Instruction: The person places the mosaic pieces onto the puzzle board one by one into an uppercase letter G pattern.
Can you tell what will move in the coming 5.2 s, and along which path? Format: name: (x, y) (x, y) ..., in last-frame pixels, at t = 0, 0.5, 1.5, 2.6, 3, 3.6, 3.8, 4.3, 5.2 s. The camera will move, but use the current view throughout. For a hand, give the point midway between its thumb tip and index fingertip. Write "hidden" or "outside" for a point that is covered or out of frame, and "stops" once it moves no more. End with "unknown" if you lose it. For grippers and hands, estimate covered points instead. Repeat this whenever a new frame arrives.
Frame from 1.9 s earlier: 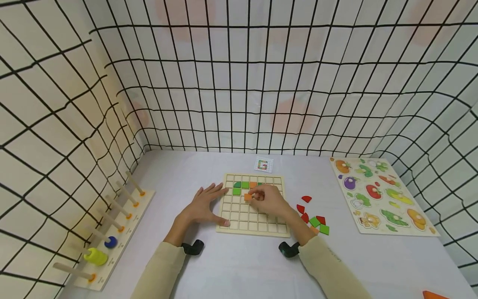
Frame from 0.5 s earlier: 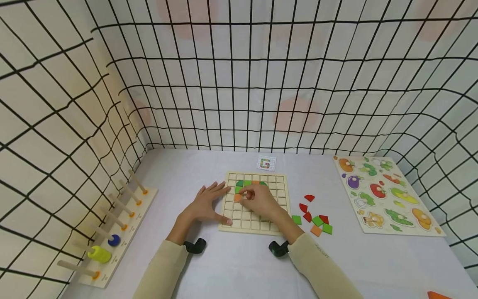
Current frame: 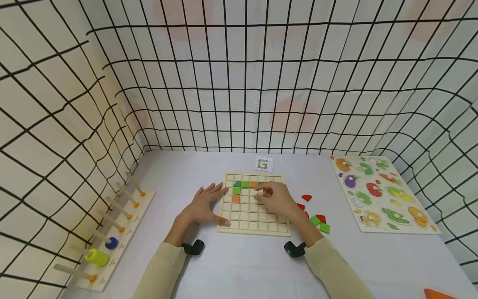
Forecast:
green square tile: (294, 219) (294, 219) (294, 219) (294, 212) (284, 206) (264, 204) (258, 206) (245, 206) (236, 206)
right hand: (258, 194) (282, 197) (298, 219) (298, 212) (288, 207) (268, 206) (261, 208) (248, 208) (240, 207)

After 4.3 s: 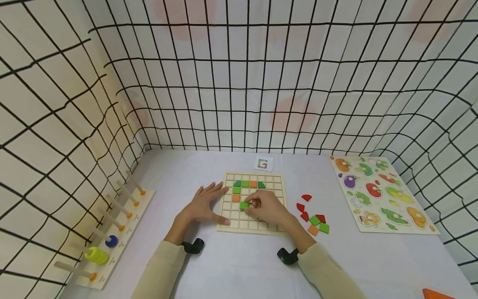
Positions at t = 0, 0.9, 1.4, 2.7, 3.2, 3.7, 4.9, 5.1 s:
right hand: (248, 207) (240, 206) (240, 207) (268, 203) (295, 200) (311, 201) (305, 196) (306, 196)

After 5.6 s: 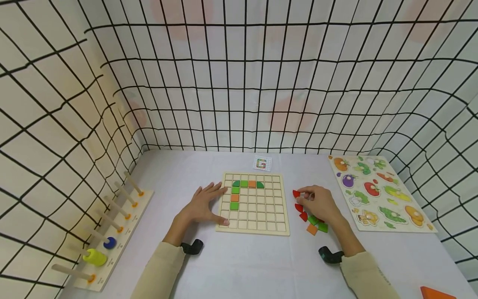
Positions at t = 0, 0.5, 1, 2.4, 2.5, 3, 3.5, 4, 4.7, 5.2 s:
red quarter-circle tile: (297, 194) (281, 197) (261, 202) (236, 211) stops
right hand: (300, 195) (286, 198) (265, 204) (240, 212) (240, 212) (240, 211) (255, 207) (285, 202) (309, 207) (312, 208)

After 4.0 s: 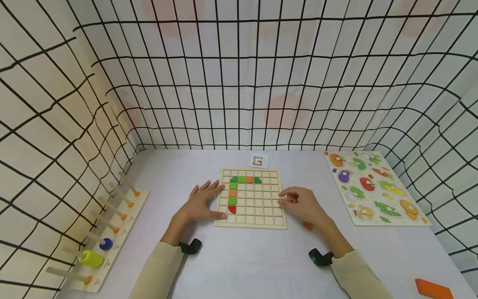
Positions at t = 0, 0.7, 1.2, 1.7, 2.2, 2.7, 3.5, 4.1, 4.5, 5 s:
green square tile: (309, 216) (309, 216) (308, 211) (308, 209) (307, 205) (302, 202) (278, 203) (256, 205) (247, 206) (241, 209)
right hand: (281, 199) (305, 204) (309, 205) (310, 209) (310, 206) (304, 203) (281, 204) (258, 205) (250, 208) (244, 210)

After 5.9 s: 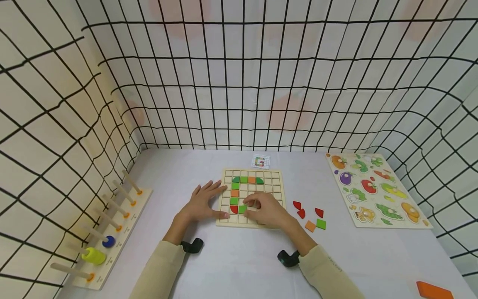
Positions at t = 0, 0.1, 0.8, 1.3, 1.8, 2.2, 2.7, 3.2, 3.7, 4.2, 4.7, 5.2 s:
orange square tile: (311, 226) (311, 226) (311, 226) (311, 226) (311, 226) (310, 226) (310, 221) (309, 215) (298, 210) (287, 207) (271, 209) (259, 209)
right hand: (247, 209) (249, 208) (274, 203) (295, 204) (307, 216) (311, 226) (314, 222) (313, 216) (302, 211) (291, 210) (274, 210) (263, 211)

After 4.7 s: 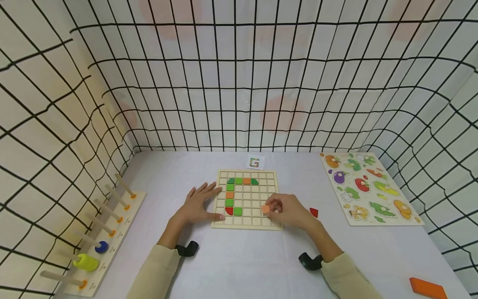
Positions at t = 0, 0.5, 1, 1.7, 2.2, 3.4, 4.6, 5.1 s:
orange square tile: (266, 209) (254, 210) (249, 211) stops
right hand: (270, 211) (259, 212) (253, 213) (251, 212) (255, 210) (298, 204) (298, 216) (296, 215)

